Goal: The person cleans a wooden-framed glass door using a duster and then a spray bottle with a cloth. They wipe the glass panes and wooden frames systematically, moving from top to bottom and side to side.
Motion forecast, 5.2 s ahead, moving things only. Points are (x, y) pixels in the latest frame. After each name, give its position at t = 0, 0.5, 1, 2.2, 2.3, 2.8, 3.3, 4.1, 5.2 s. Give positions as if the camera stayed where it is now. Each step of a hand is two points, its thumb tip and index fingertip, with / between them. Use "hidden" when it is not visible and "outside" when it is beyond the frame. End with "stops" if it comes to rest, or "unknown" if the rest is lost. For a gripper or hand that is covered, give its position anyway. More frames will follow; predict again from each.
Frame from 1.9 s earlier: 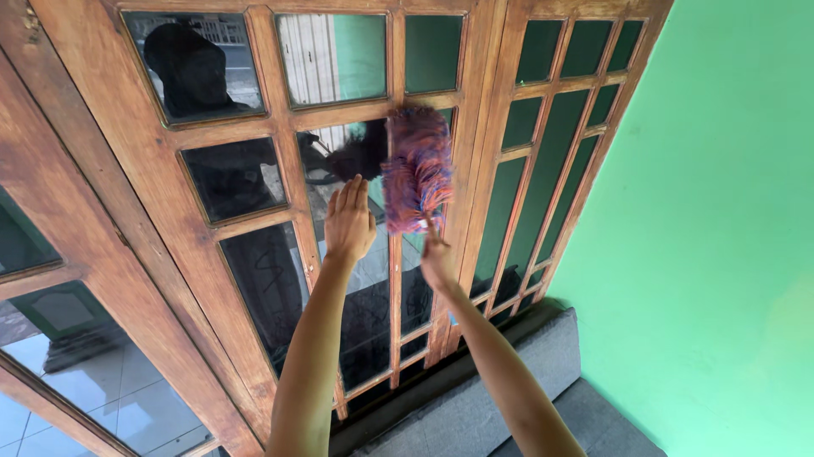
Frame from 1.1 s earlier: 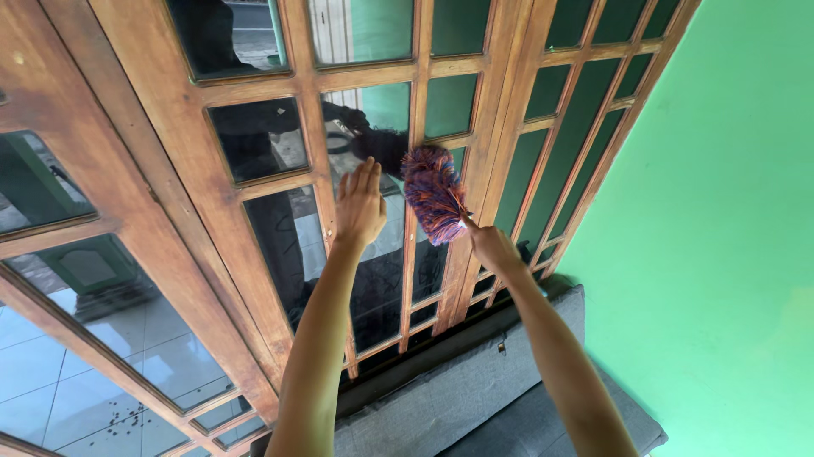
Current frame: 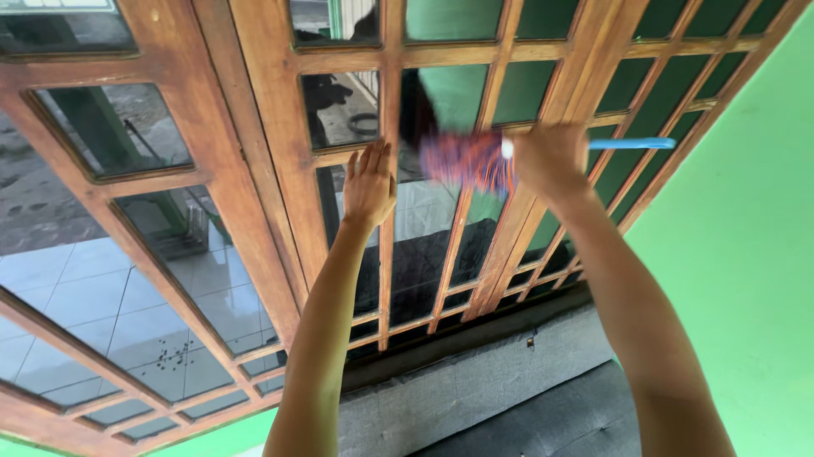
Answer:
purple and orange duster with blue handle: (493, 155) (415, 158) (431, 141) (412, 178) (383, 170) (367, 205) (372, 235) (371, 286) (423, 287)
left hand: (388, 176)/(386, 145) (348, 172)/(339, 141) (305, 170)/(291, 133) (320, 191)/(314, 159) (322, 194)/(316, 163) (320, 215)/(316, 184) (322, 234)/(317, 208) (327, 277)/(323, 254) (339, 290)/(337, 269)
right hand: (525, 145)/(508, 141) (467, 161)/(433, 143) (468, 118)/(447, 120) (429, 150)/(432, 155) (415, 143)/(410, 147) (396, 189)/(382, 190) (406, 219)/(395, 224) (392, 278)/(391, 279) (426, 279)/(428, 282)

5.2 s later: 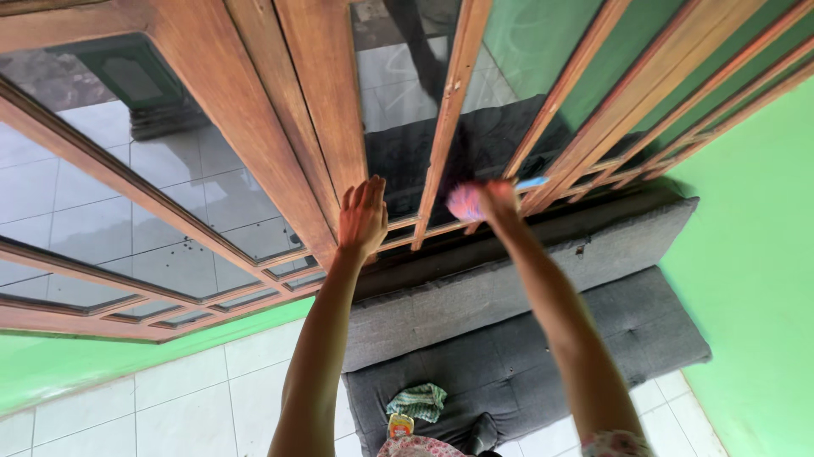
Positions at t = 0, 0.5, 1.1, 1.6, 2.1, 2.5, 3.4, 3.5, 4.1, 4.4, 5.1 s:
purple and orange duster with blue handle: (473, 199) (529, 70) (535, 82) (535, 121) (498, 173) (501, 182) (441, 237) (466, 226) (418, 250) (421, 243) (408, 261)
left hand: (382, 203)/(380, 179) (409, 156)/(409, 129) (444, 172)/(445, 146) (451, 166)/(451, 142) (448, 181)/(448, 158) (439, 203)/(438, 182) (421, 226)/(419, 208) (421, 224)/(418, 205) (384, 236)/(379, 218) (375, 244)/(371, 225) (375, 260)/(370, 242)
right hand: (479, 191)/(479, 194) (573, 52)/(571, 45) (573, 58)/(579, 59) (570, 99)/(574, 92) (505, 153)/(505, 148) (517, 177)/(520, 182) (458, 233)/(460, 237) (471, 227)/(473, 232) (431, 238)/(433, 239) (438, 237)/(440, 238) (425, 262)/(425, 259)

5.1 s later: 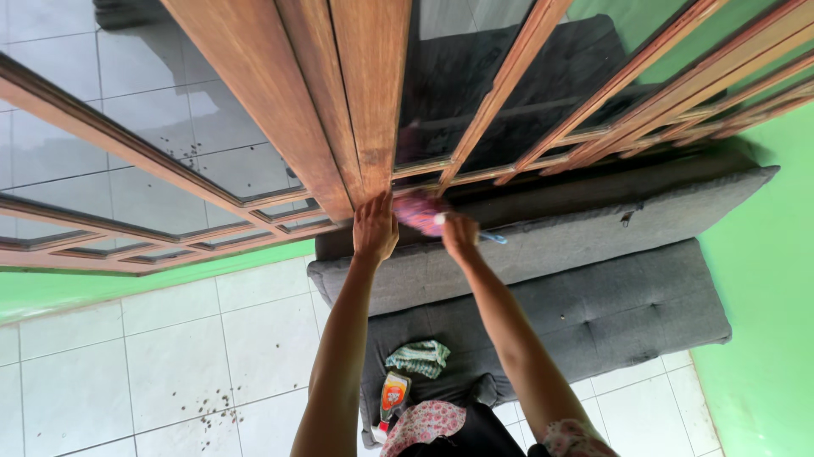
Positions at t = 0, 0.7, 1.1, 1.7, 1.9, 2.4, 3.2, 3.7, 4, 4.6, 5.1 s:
purple and orange duster with blue handle: (427, 216) (461, 217) (449, 216) (423, 223) (472, 218) (505, 200) (509, 198) (557, 201) (526, 199) (563, 155) (582, 164)
left hand: (393, 214)/(388, 192) (393, 250)/(388, 229) (398, 254)/(391, 235) (413, 271)/(404, 254) (416, 273)/(407, 256) (441, 257)/(435, 239) (446, 256)/(441, 240) (444, 261)/(440, 245) (481, 249)/(480, 232) (534, 213)/(531, 197) (533, 212)/(529, 196)
right hand: (447, 219)/(448, 215) (473, 222)/(473, 225) (473, 221)/(469, 217) (457, 227)/(452, 224) (482, 221)/(484, 220) (508, 204)/(507, 203) (505, 205)/(503, 204) (561, 209)/(565, 207) (548, 197)/(547, 198) (610, 151)/(596, 149) (600, 156)/(600, 157)

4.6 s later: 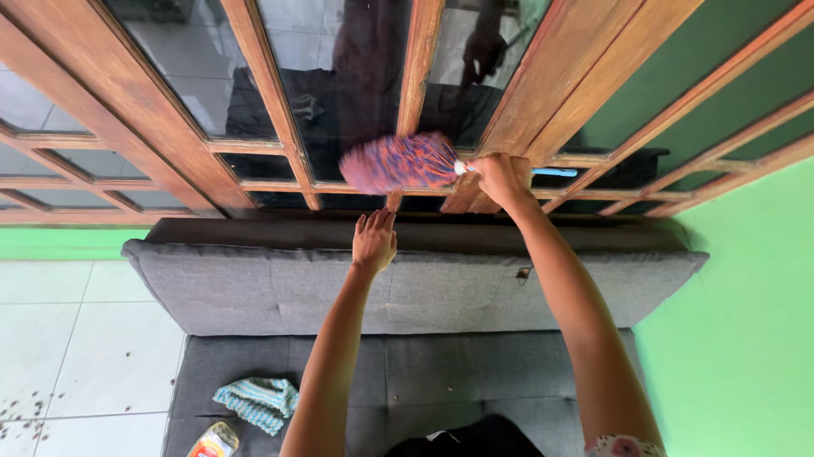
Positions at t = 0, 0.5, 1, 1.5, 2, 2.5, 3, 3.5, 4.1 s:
purple and orange duster with blue handle: (430, 165) (464, 188) (473, 110) (494, 121) (516, 162) (479, 145) (474, 146) (476, 165) (440, 140)
left hand: (393, 233)/(393, 212) (384, 228)/(382, 207) (402, 199)/(399, 175) (401, 187)/(399, 161) (391, 191)/(389, 164) (401, 192)/(395, 167) stops
right hand: (486, 171)/(471, 166) (485, 182)/(487, 184) (528, 93)/(520, 100) (533, 99)/(536, 103) (532, 133)/(536, 141) (521, 126)/(520, 132) (518, 141)/(519, 145) (510, 157)/(510, 164) (488, 145)/(489, 147)

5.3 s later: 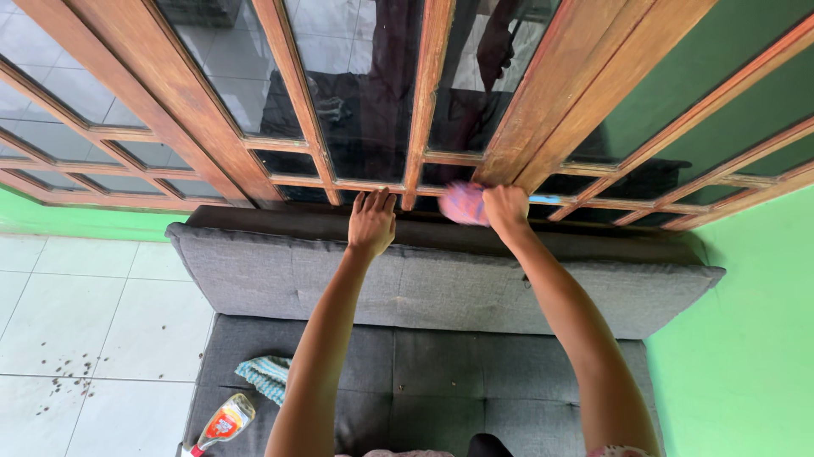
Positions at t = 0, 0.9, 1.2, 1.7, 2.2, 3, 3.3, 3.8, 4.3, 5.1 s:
purple and orange duster with blue handle: (471, 203) (505, 211) (474, 210) (461, 215) (443, 215) (446, 208) (372, 201) (381, 205) (329, 199) (422, 205)
left hand: (393, 215)/(391, 195) (413, 217)/(414, 195) (407, 218)/(405, 201) (387, 218)/(385, 203) (376, 225)/(373, 210) (350, 230)/(346, 214) (329, 230)/(325, 214) (302, 214)/(299, 198) (269, 221)/(264, 206) (321, 215)/(318, 196)
right hand: (493, 199)/(495, 204) (520, 212)/(523, 216) (493, 213)/(493, 218) (467, 208)/(468, 211) (459, 214)/(461, 220) (435, 203)/(443, 204) (394, 194)/(397, 189) (396, 196)/(396, 198) (343, 191)/(347, 188) (440, 197)/(446, 192)

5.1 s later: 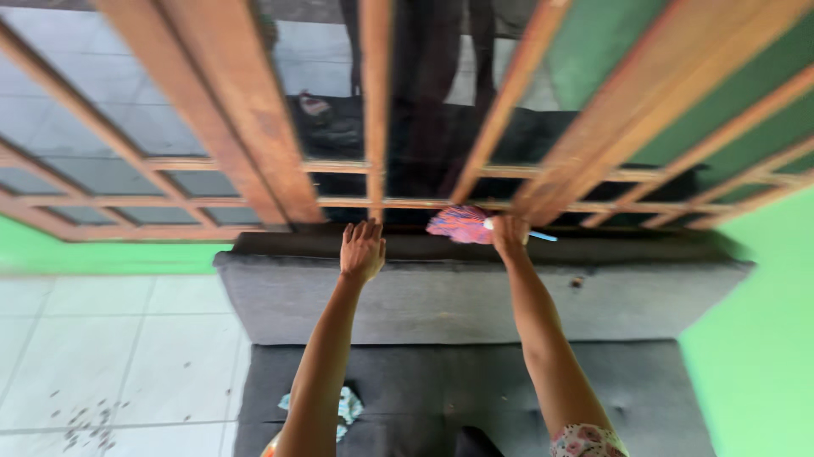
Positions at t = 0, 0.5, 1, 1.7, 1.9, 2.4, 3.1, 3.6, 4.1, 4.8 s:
purple and orange duster with blue handle: (472, 225) (660, 144) (793, 63) outside hidden outside outside outside hidden hidden
left hand: (383, 241)/(378, 223) (522, 231)/(523, 210) (639, 201)/(641, 173) outside outside outside outside outside outside outside
right hand: (491, 216)/(495, 210) (711, 168)/(703, 153) outside outside outside outside outside outside outside outside

